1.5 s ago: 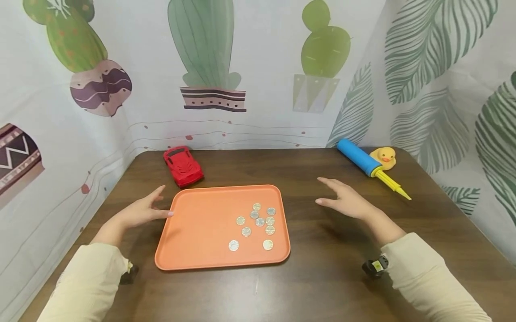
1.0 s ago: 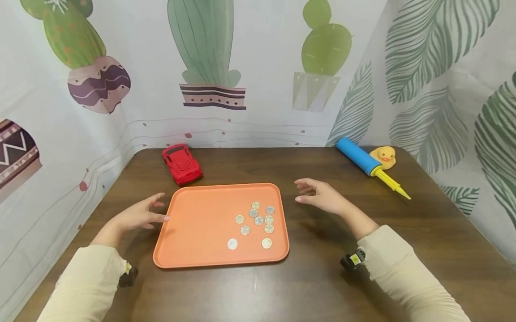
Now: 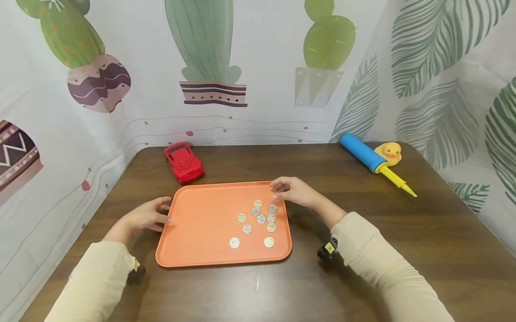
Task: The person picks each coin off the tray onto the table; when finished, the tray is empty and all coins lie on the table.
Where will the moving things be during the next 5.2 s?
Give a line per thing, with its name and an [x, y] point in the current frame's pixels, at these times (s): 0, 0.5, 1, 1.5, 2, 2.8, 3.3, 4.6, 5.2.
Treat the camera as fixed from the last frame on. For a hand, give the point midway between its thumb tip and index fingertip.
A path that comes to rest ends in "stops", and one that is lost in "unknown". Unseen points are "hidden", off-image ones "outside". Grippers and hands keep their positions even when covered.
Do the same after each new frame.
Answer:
gold coin: [258, 203] [258, 203] [258, 203] [258, 203] [257, 204] [258, 202] [263, 195] [300, 187] [307, 192]
right hand: [273, 192] [264, 194] [259, 198] [258, 202] [258, 205] [259, 200] [264, 194] [303, 186] [311, 190]

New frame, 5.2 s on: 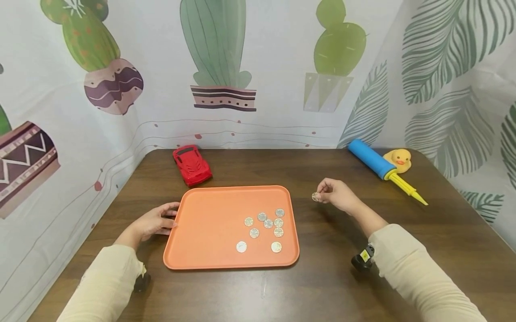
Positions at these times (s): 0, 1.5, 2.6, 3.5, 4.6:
right hand: [319, 195] [315, 201] [312, 196] [281, 206] [281, 213]

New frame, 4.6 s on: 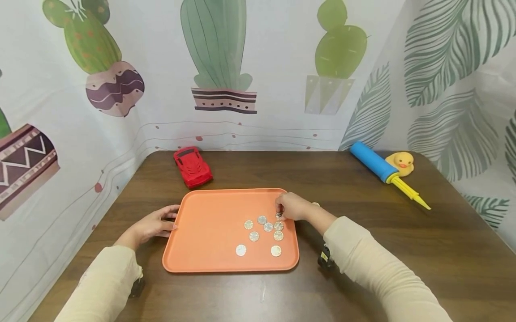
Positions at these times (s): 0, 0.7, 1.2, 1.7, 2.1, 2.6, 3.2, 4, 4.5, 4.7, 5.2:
silver coin: [280, 216] [280, 210] [298, 203] [319, 199] [329, 200] [333, 205] stops
right hand: [281, 216] [283, 208] [300, 200] [324, 196] [333, 198] [337, 203] [338, 206] [336, 201] [320, 201] [309, 202] [284, 204]

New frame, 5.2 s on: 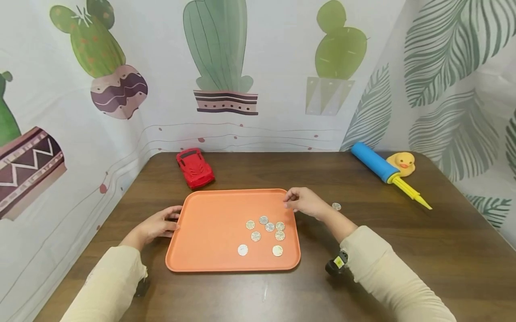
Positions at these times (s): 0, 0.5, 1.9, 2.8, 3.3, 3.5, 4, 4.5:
silver coin: [264, 220] [264, 220] [263, 219] [269, 213] [286, 209] [297, 207] [324, 201] [348, 199]
right hand: [285, 204] [272, 212] [263, 220] [271, 211] [288, 207] [300, 205] [328, 199] [351, 197]

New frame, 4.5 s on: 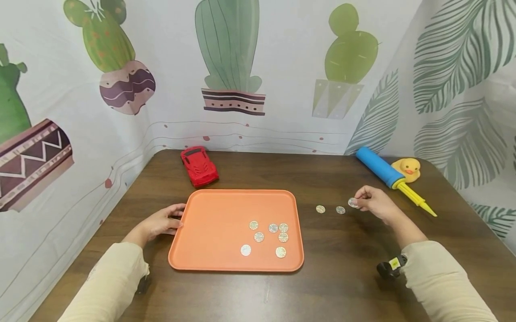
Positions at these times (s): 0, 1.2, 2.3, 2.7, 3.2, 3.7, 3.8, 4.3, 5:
silver coin: [353, 203] [362, 210] stops
right hand: [356, 200] [366, 211] [359, 204] [339, 203] [310, 208] [284, 211] [279, 213] [262, 224] [255, 226]

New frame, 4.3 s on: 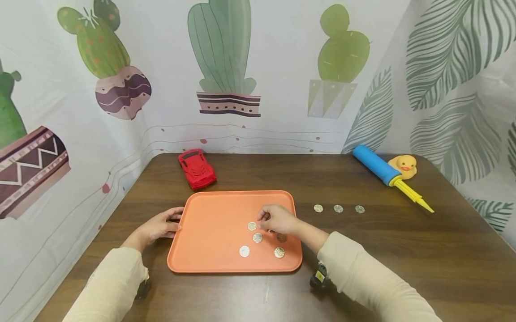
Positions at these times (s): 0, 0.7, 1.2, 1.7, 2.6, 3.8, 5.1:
gold coin: [252, 226] [252, 226] [251, 228] [252, 227] [272, 215] [335, 201] [377, 209]
right hand: [260, 225] [253, 227] [253, 228] [252, 226] [274, 215] [339, 200] [381, 208]

